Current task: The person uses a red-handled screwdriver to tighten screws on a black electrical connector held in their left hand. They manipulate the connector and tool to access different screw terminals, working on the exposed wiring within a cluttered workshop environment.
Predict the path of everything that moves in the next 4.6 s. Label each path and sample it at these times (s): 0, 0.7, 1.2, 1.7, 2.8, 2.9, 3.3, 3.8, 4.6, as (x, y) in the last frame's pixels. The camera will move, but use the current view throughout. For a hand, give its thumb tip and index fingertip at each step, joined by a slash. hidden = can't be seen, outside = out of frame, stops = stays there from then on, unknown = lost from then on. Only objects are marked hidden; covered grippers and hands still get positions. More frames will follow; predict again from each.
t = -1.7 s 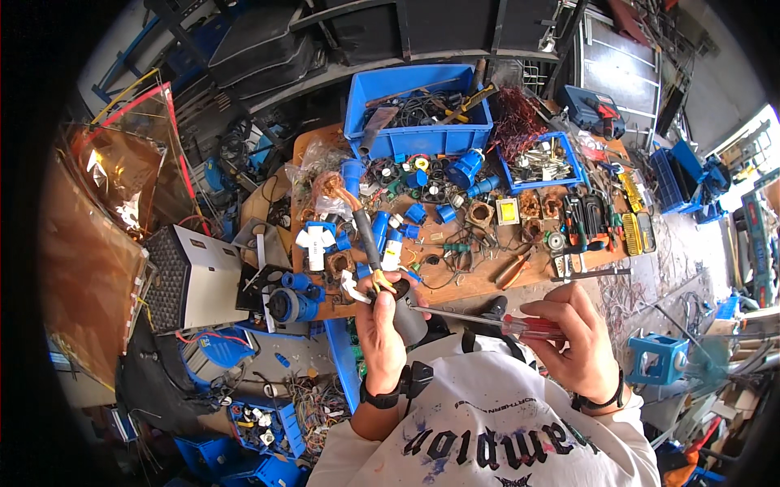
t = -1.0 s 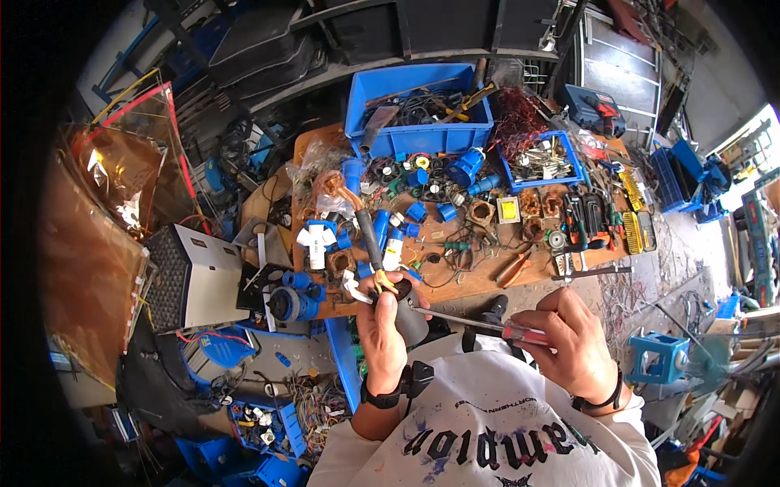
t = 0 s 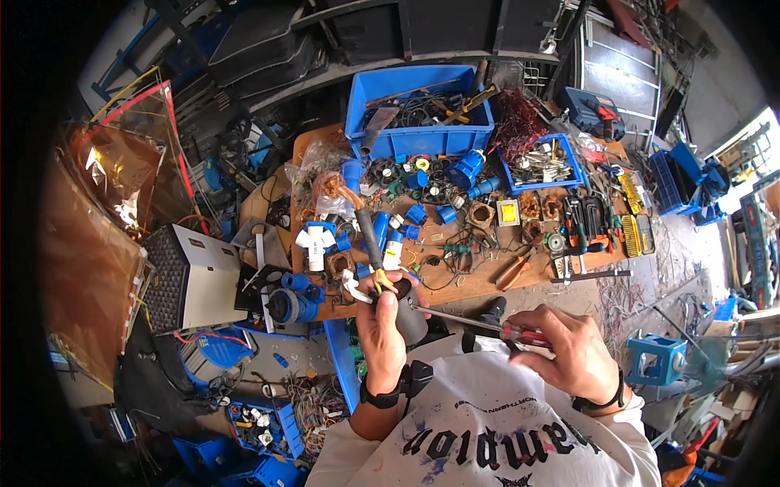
black electrical connector with cable stub: (407, 309) (413, 307) (419, 308) (434, 304) (564, 277) (569, 274) (577, 288) (588, 287) (597, 293)
red-handled screwdriver: (507, 331) (512, 334) (520, 326) (532, 323) (626, 273) (624, 272) (638, 271) (643, 276) (660, 275)
left hand: (386, 292)/(397, 278) (395, 291)/(402, 275) (402, 291)/(408, 276) (417, 288)/(423, 273) (555, 262)/(543, 249) (560, 258)/(548, 246) (567, 274)/(556, 260) (581, 275)/(569, 261) (592, 281)/(581, 267)
right hand: (522, 350)/(518, 324) (524, 349)/(513, 320) (537, 338)/(530, 311) (547, 338)/(542, 312) (640, 291)/(633, 266) (639, 289)/(633, 269) (651, 282)/(658, 262) (664, 277)/(657, 263) (678, 287)/(679, 266)

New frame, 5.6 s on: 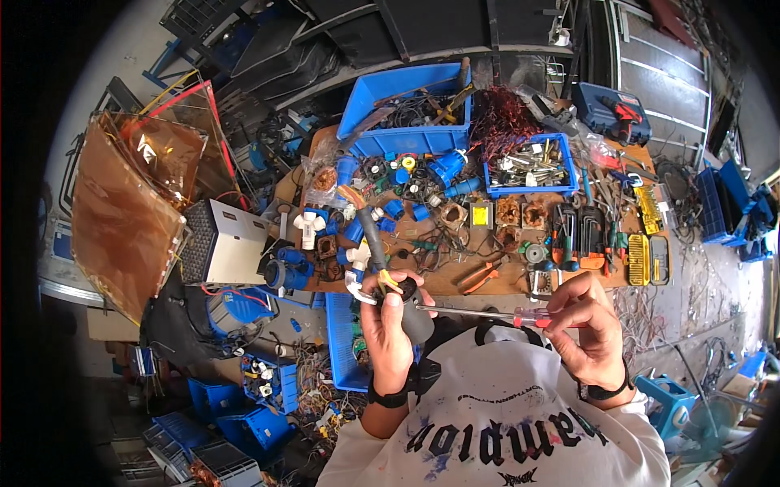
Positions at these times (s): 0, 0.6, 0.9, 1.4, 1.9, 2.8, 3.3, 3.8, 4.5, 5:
black electrical connector with cable stub: (412, 309) (413, 309) (423, 305) (447, 312) (453, 313) (451, 330) (461, 358) (434, 321) (448, 326) (445, 331)
red-handled screwdriver: (519, 318) (520, 325) (537, 316) (553, 237) (545, 223) (537, 264) (472, 293) (489, 271) (473, 253) (472, 285)
left hand: (393, 294)/(399, 277) (397, 295)/(402, 276) (417, 302)/(412, 278) (482, 334)/(453, 280) (490, 334)/(462, 285) (453, 354)/(459, 282) (470, 394)/(488, 327) (444, 335)/(427, 276) (435, 312)/(453, 286) (434, 316)/(453, 278)
right hand: (543, 337)/(549, 326) (533, 349)/(547, 327) (563, 339)/(578, 305) (584, 239)/(602, 225) (596, 223)/(594, 204) (496, 305)/(503, 251) (440, 336)/(443, 300) (448, 306)/(449, 266) (444, 305)/(447, 271) (450, 317)/(450, 290)

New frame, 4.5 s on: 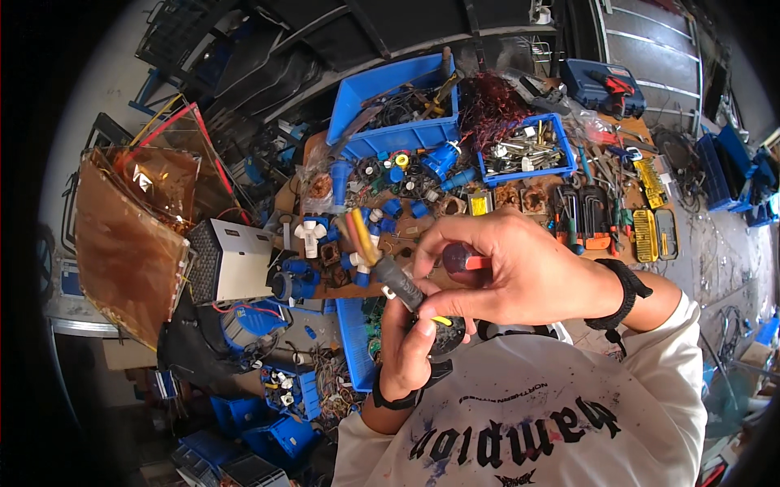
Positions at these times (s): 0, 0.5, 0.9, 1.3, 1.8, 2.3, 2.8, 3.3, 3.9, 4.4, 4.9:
black electrical connector with cable stub: (444, 332) (441, 338) (444, 346) (446, 349) (440, 345) (462, 341) (463, 342) (462, 349) stops
red-handled screwdriver: (459, 259) (462, 291) (464, 300) (470, 297) (492, 273) (557, 276) (519, 272) (498, 273) (493, 305) (480, 314) (492, 301)
left hand: (427, 322)/(447, 290) (427, 325)/(447, 282) (427, 335)/(440, 289) (429, 337)/(451, 296) (417, 328)/(448, 317) (445, 324)/(459, 309) (449, 323)/(462, 302) (451, 330)/(469, 319) stops
right hand: (433, 317)/(434, 280) (443, 326)/(439, 299) (445, 330)/(444, 309) (447, 334)/(455, 313) (469, 300)/(473, 282) (661, 206)/(612, 242) (553, 224)/(543, 236) (533, 236)/(525, 243) (495, 314)/(506, 204) (520, 312)/(471, 223) (514, 286)/(519, 181)

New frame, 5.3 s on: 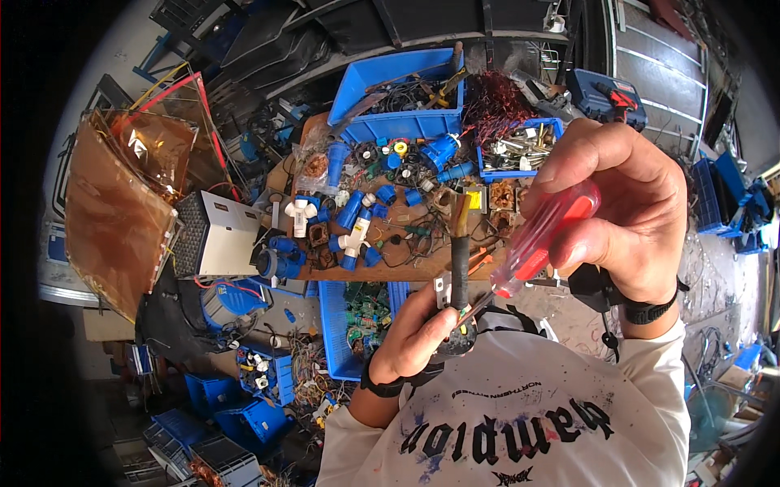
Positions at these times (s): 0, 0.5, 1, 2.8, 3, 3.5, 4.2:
black electrical connector with cable stub: (458, 332) (446, 330) (454, 335) (406, 323) (381, 309) (326, 280) (308, 272)
red-handled screwdriver: (519, 265) (505, 250) (499, 253) (397, 225) (323, 223) (292, 197) (239, 195)
left hand: (450, 311)/(465, 304) (434, 304)/(456, 299) (445, 313)/(464, 309) (393, 299)/(421, 301) (370, 285)/(398, 291) (321, 257)/(348, 266) (306, 247)/(331, 263)
right hand: (560, 273)/(549, 166) (538, 217)/(540, 134) (513, 264)/(516, 158) (411, 215)/(406, 155) (344, 210)/(339, 171) (293, 177)/(316, 133) (236, 187)/(263, 146)

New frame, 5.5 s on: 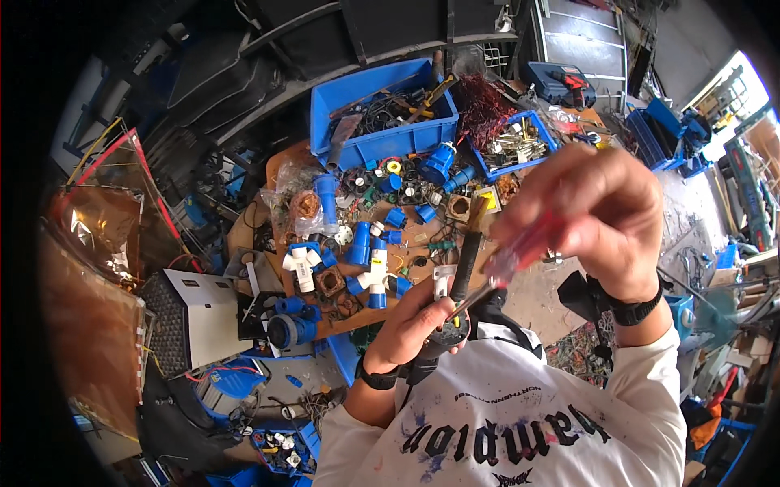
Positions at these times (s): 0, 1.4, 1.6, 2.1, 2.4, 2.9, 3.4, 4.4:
black electrical connector with cable stub: (447, 329) (449, 317) (447, 317) (434, 323) (437, 331) (434, 332) (429, 327) (436, 322)
red-handled screwdriver: (509, 262) (518, 231) (518, 237) (513, 257) (516, 260) (512, 258) (505, 252) (498, 232)
left hand: (447, 303)/(463, 298) (451, 289)/(467, 284) (448, 287)/(461, 288) (434, 298)/(447, 298) (439, 306)/(453, 300) (435, 309)/(450, 306) (427, 300)/(444, 303) (432, 297)/(448, 297)
right hand: (570, 241)/(570, 204) (538, 182)/(527, 172) (518, 207)/(545, 180) (543, 268)/(550, 232) (535, 256)/(549, 221) (529, 263)/(543, 221) (532, 254)/(542, 200) (530, 225)/(528, 144)

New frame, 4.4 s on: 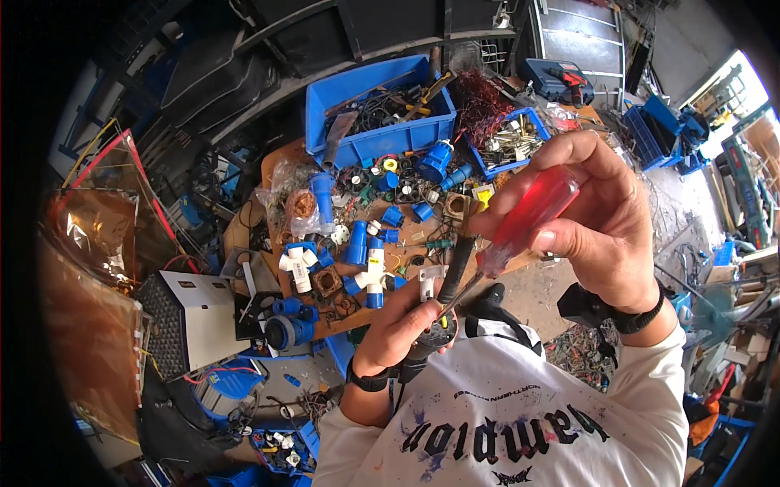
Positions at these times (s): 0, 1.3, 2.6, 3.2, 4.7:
black electrical connector with cable stub: (436, 330) (436, 334) (411, 304) (387, 261) (495, 244)
red-handled screwdriver: (505, 247) (513, 256) (538, 236) (625, 260) (660, 193)
left hand: (433, 305)/(449, 303) (432, 305)/(452, 301) (399, 271)/(417, 275) (390, 232)/(386, 242) (462, 209)/(485, 212)
right hand: (538, 241)/(537, 154) (554, 235)/(531, 139) (581, 214)/(580, 151) (646, 252)/(651, 228) (684, 185)/(677, 167)

